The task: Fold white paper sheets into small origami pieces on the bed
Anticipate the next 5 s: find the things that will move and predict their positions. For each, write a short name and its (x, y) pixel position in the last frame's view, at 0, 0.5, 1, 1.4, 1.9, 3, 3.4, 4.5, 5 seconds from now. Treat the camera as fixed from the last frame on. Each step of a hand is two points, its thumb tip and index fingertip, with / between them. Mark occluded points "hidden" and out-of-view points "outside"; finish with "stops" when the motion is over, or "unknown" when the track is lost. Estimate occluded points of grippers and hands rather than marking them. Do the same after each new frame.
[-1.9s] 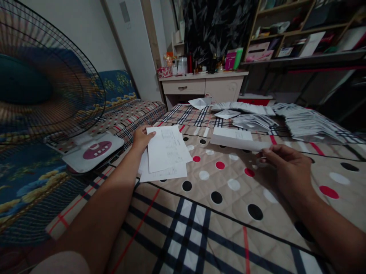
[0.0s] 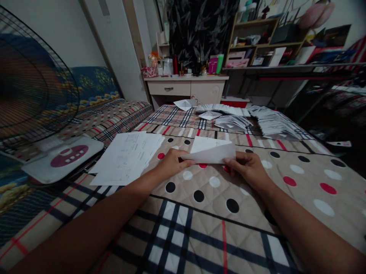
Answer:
white paper sheet for origami: (210, 151) (217, 152) (215, 155) (215, 155) (216, 151) (216, 162) (220, 162) (221, 157) (221, 157)
left hand: (195, 162)/(193, 162) (197, 162)/(196, 157) (195, 159)/(194, 149) (205, 159)/(198, 139) (206, 145)/(202, 143) (210, 151)/(204, 149) (208, 150)/(205, 150) (202, 141)/(201, 141) (202, 142)/(201, 141)
right hand: (223, 159)/(226, 167) (231, 151)/(239, 161) (228, 156)/(236, 159) (228, 156)/(237, 162) (231, 150)/(236, 153) (231, 152)/(229, 153) (240, 147)/(239, 150) (243, 146)/(247, 147) (244, 146)/(249, 147)

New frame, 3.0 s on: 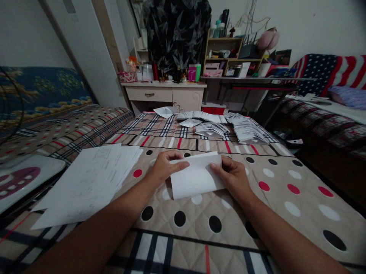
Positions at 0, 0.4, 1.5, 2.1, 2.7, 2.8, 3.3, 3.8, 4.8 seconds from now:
white paper sheet for origami: (197, 175) (200, 174) (201, 169) (202, 168) (201, 169) (201, 169) (201, 169) (201, 170) (199, 175)
left hand: (190, 164)/(184, 162) (188, 163)/(186, 162) (182, 153)/(181, 152) (182, 154)/(181, 153) (181, 153)/(178, 152) (181, 153)/(178, 152) (181, 153)/(179, 153) (182, 154)/(179, 153) (178, 161)/(184, 157)
right hand: (210, 164)/(209, 164) (218, 157)/(218, 160) (221, 156)/(225, 156) (222, 156)/(227, 155) (222, 155)/(226, 156) (222, 155)/(226, 156) (222, 156)/(226, 156) (222, 155)/(228, 156) (217, 164)/(221, 164)

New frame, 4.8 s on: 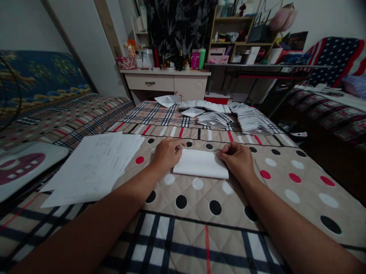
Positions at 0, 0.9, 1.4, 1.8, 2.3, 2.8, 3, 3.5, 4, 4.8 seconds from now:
left hand: (179, 149)/(186, 146) (185, 177)/(190, 154) unknown
right hand: (219, 153)/(223, 153) (220, 149)/(223, 147) (159, 160)/(174, 142) (191, 176)/(197, 156) (195, 175)/(199, 157) (195, 175)/(200, 157) unknown

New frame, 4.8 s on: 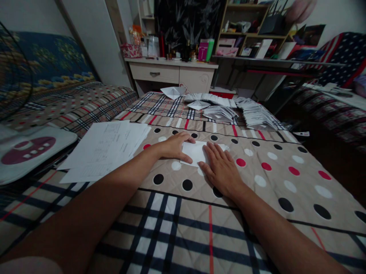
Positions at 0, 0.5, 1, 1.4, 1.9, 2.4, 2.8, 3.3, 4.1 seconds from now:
white paper sheet for origami: (199, 154) (199, 154) (208, 154) (202, 154) (201, 150) (210, 154) (203, 155) (204, 154) (213, 157)
left hand: (191, 164)/(196, 144) (191, 167)/(196, 144) (189, 160)/(195, 143) (189, 165)/(196, 144) (223, 159)/(218, 141) (200, 162)/(201, 144) (193, 166)/(193, 144) (182, 163)/(194, 160) (199, 169)/(211, 165)
right hand: (200, 162)/(205, 147) (202, 161)/(205, 147) (171, 158)/(187, 135) (206, 159)/(209, 144) (210, 162)/(210, 146) (178, 160)/(188, 138) (214, 166)/(216, 149) (217, 172)/(220, 152) (226, 165)/(218, 161)

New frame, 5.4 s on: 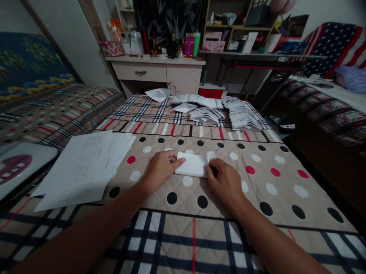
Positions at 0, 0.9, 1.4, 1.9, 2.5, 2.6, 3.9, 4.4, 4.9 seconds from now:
white paper sheet for origami: (192, 165) (194, 165) (194, 166) (194, 166) (193, 166) (193, 166) (190, 163) (194, 161) (194, 154)
left hand: (185, 160)/(180, 162) (185, 159)/(178, 164) (184, 159)/(178, 163) (183, 158)/(176, 164) (184, 160)/(176, 156) (185, 161)/(176, 156) (181, 156)/(175, 162) (190, 166)/(186, 173) unknown
right hand: (208, 166)/(208, 171) (210, 165)/(211, 174) (210, 164)/(211, 173) (210, 165)/(211, 173) (207, 165)/(211, 168) (207, 164)/(212, 163) (203, 158)/(205, 156) (210, 156)/(212, 162) (195, 164)/(197, 158)

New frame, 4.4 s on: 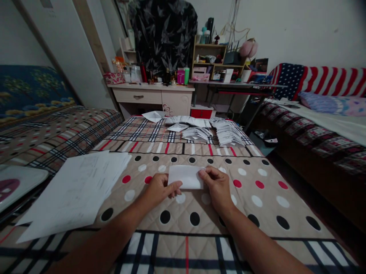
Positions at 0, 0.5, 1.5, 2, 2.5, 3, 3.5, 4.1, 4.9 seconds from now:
white paper sheet for origami: (186, 177) (185, 170) (180, 168) (178, 167) (179, 168) (185, 179) (178, 193) (187, 174) (188, 169)
right hand: (199, 171)/(201, 177) (185, 180)/(188, 174) (192, 171)/(195, 176) (193, 173)/(197, 172) (193, 173)/(199, 175) (191, 175)/(196, 179) (187, 181)/(189, 190) (198, 169)/(198, 175) (189, 176)/(192, 187)

